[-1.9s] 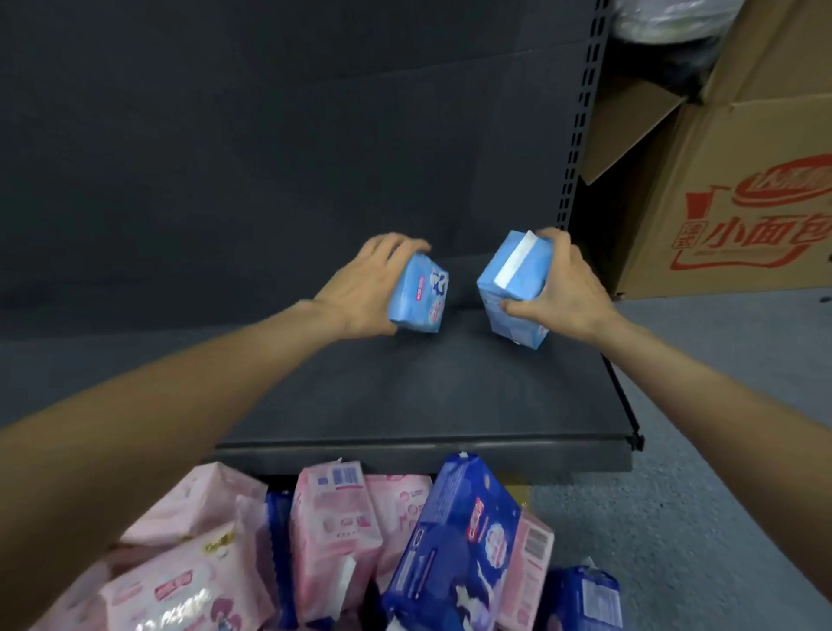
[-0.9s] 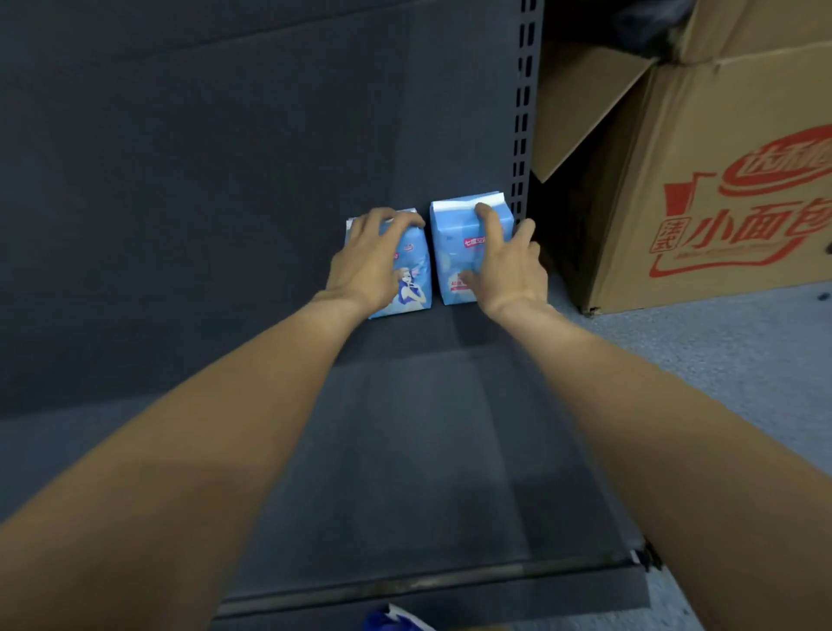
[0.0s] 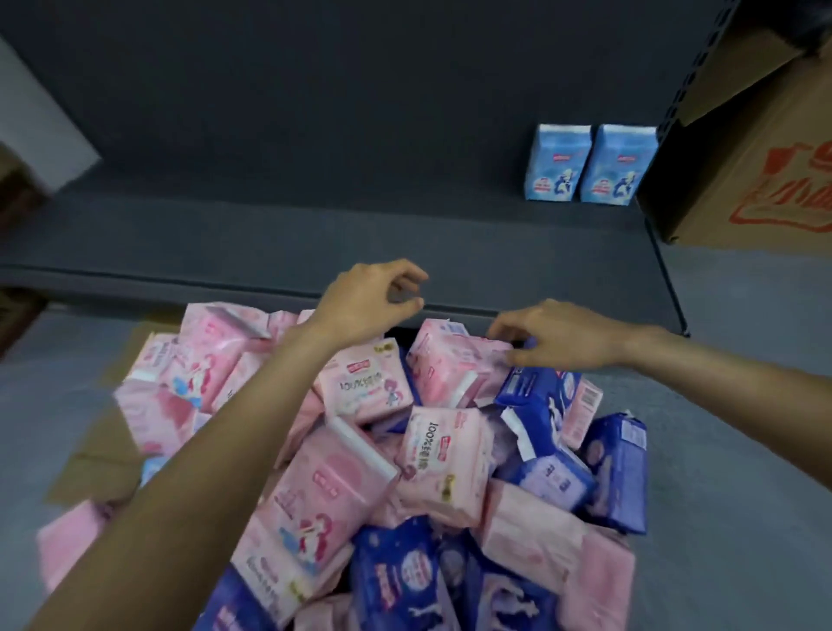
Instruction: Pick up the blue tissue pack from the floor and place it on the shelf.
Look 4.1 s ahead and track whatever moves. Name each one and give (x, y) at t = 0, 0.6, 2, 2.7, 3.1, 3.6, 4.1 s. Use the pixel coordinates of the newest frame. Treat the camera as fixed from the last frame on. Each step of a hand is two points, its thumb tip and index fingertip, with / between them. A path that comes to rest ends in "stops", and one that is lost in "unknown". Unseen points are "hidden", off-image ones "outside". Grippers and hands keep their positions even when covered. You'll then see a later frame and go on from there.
light blue tissue pack: hidden (82, 579) (138, 559) outside (231, 235) (515, 221) (563, 147)
light blue tissue pack: hidden (142, 512) (161, 508) (74, 372) (421, 242) (631, 252) (641, 187)
left hand: (420, 299)/(426, 279) (177, 416)/(176, 383) (134, 573)/(148, 501) outside (254, 255)/(223, 182) (533, 228)/(510, 175) (562, 149)/(534, 129)
right hand: (502, 356)/(489, 337) (236, 440)/(228, 392) (145, 496)/(125, 473) (93, 402)/(67, 304) (432, 247)/(446, 162) (627, 254)/(651, 215) (644, 184)/(658, 145)

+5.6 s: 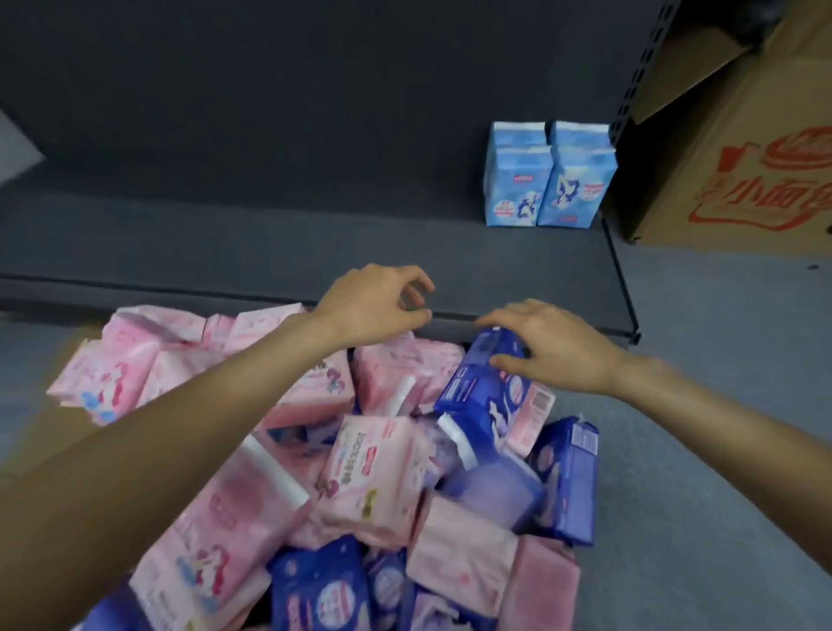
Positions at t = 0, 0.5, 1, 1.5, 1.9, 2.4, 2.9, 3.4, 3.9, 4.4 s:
light blue tissue pack: hidden hidden hidden hidden (222, 453) (222, 453) (237, 433) (254, 479) (182, 471) (147, 492)
dark blue pack with figure print: (484, 390) (492, 427) (547, 488) (542, 586) stops
pale pink 100% cotton pack: (374, 477) (364, 489) (356, 498) (340, 510) (344, 535) (344, 535) (344, 535) (344, 535) (344, 535) hidden
pink pack with barcode: hidden hidden hidden hidden hidden hidden hidden (287, 543) (245, 514) (326, 570)
left hand: (430, 313)/(434, 290) (403, 471)/(412, 371) (351, 498)/(349, 431) (254, 452)/(285, 395) (228, 406)/(247, 382) (157, 505)/(163, 429) (255, 449)/(228, 385) (268, 503)/(258, 446) (200, 483)/(177, 438) (166, 499)/(164, 451)
right hand: (486, 358)/(469, 318) (511, 447)/(471, 401) (456, 485)/(468, 446) (345, 546)/(311, 461) (300, 418)/(318, 399) (238, 432)/(202, 413) (286, 442)/(303, 411) (280, 507)/(310, 459) (263, 525)/(273, 464) (332, 567)/(284, 525)

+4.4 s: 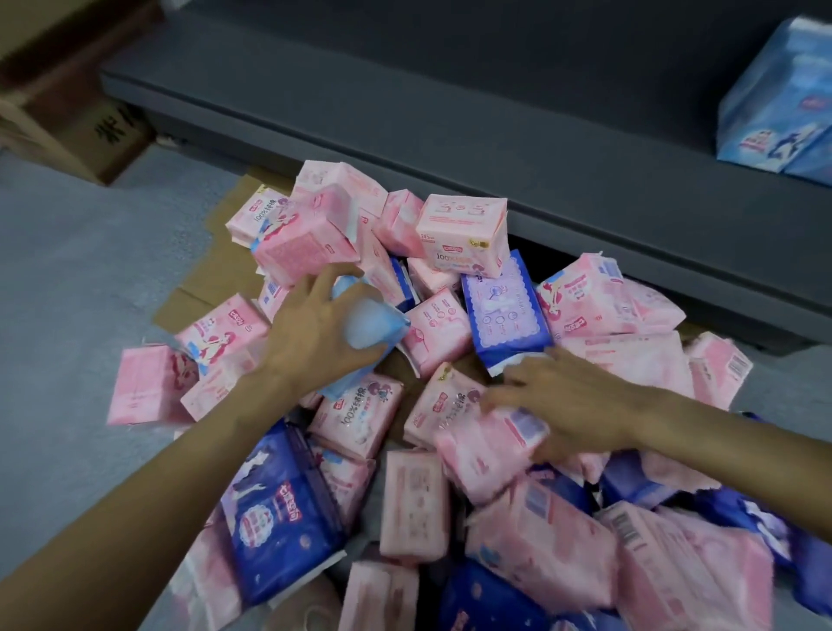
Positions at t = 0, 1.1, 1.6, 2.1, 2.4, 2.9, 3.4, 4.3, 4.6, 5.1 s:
light blue tissue pack: (364, 332) (425, 334) (440, 373) (559, 316) (739, 283) outside outside outside (801, 173) (801, 173)
pink pack with barcode: (491, 449) (566, 416) (566, 416) (566, 416) (566, 416) (566, 416) (566, 416) (566, 416) (566, 416) hidden
left hand: (386, 343)/(374, 300) (487, 382)/(548, 320) (482, 388)/(520, 318) (577, 320)/(559, 226) (739, 266)/(767, 167) outside outside outside (674, 225)/(671, 221) (303, 398)/(277, 321)
right hand: (520, 450)/(477, 399) (594, 357)/(555, 288) (628, 369)/(623, 315) (570, 362)/(587, 259) (728, 327)/(755, 213) outside outside outside (730, 279)/(712, 263) (423, 428)/(392, 376)

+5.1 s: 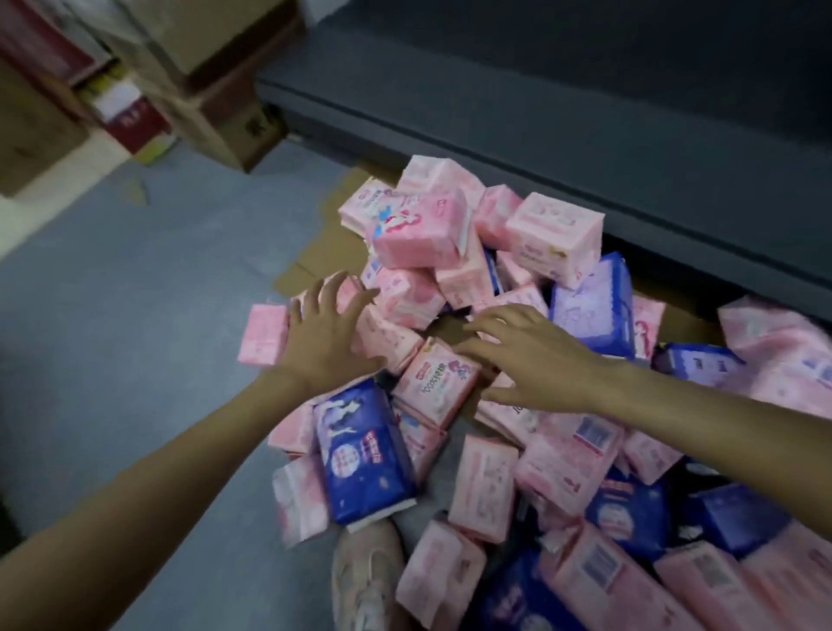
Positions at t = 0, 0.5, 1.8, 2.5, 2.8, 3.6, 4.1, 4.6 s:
light blue tissue pack: hidden hidden (397, 200) (448, 207) (446, 210) (417, 149) (789, 154) outside
pink pack with mermaid print: (420, 229) (405, 235) (485, 395) stops
pale pink tissue pack: (439, 178) (439, 178) (419, 187) (465, 250) (461, 249) (466, 227) stops
left hand: (388, 363)/(372, 295) (367, 379)/(358, 307) (393, 222)/(392, 192) (449, 230)/(441, 183) (444, 236)/(441, 195) (417, 180)/(413, 118) (742, 198)/outside outside
right hand: (492, 405)/(468, 355) (425, 285)/(404, 221) (407, 212)/(422, 142) (461, 267)/(460, 211) (456, 262)/(460, 208) (451, 182)/(474, 155) (759, 206)/(808, 157) outside

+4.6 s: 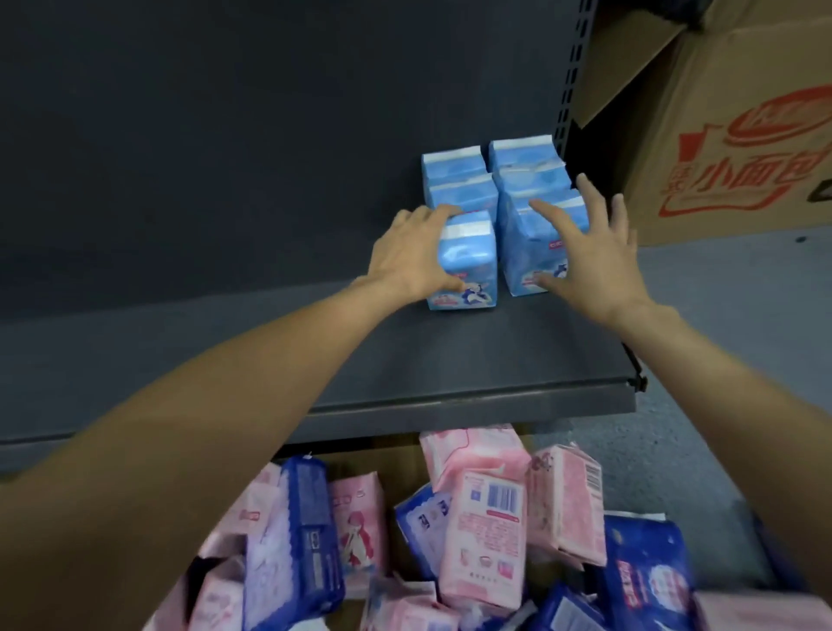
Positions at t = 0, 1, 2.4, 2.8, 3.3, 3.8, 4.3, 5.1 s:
dark blue pack with lilac back: (293, 546) (293, 546) (318, 538) (334, 559) (289, 553) (274, 549) (271, 561) hidden
dark blue pack with lilac back: (569, 612) hidden outside outside (415, 560) (376, 594) (367, 596) hidden
left hand: (467, 284)/(457, 206) (474, 275)/(447, 182) (342, 624)/(349, 524) (345, 619)/(307, 503) (279, 564)/(294, 506) (264, 584)/(253, 515) (259, 581)/(251, 520) unknown
right hand: (538, 275)/(538, 202) (538, 270)/(560, 192) outside outside/(449, 597) (429, 490)/(422, 451) outside (406, 608)/(337, 538) unknown

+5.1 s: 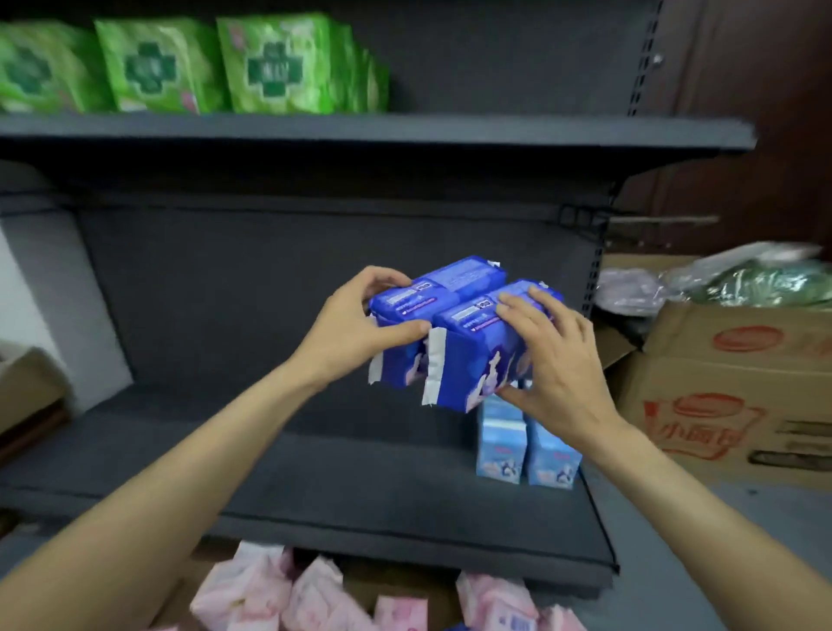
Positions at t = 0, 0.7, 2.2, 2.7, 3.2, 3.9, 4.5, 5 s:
dark blue pack with lilac back: (429, 302) outside hidden hidden hidden hidden hidden hidden
dark blue pack with lilac back: (487, 345) (537, 25) (468, 86) (464, 45) hidden hidden hidden hidden
dark blue pack with lilac label: outside outside outside outside outside outside outside (442, 584)
dark blue pack with figure print: outside outside outside outside outside outside outside (529, 607)
left hand: (425, 330)/(411, 290) outside (452, 85)/(452, 67) (410, 83)/(418, 84) (394, 493)/(398, 488) outside/(462, 583) outside (416, 585)/(440, 549)
right hand: (489, 377)/(499, 305) (519, 79)/outside (476, 87)/(464, 77) (483, 93)/(477, 76) (455, 540)/(448, 526) outside outside (535, 606)/(562, 540)

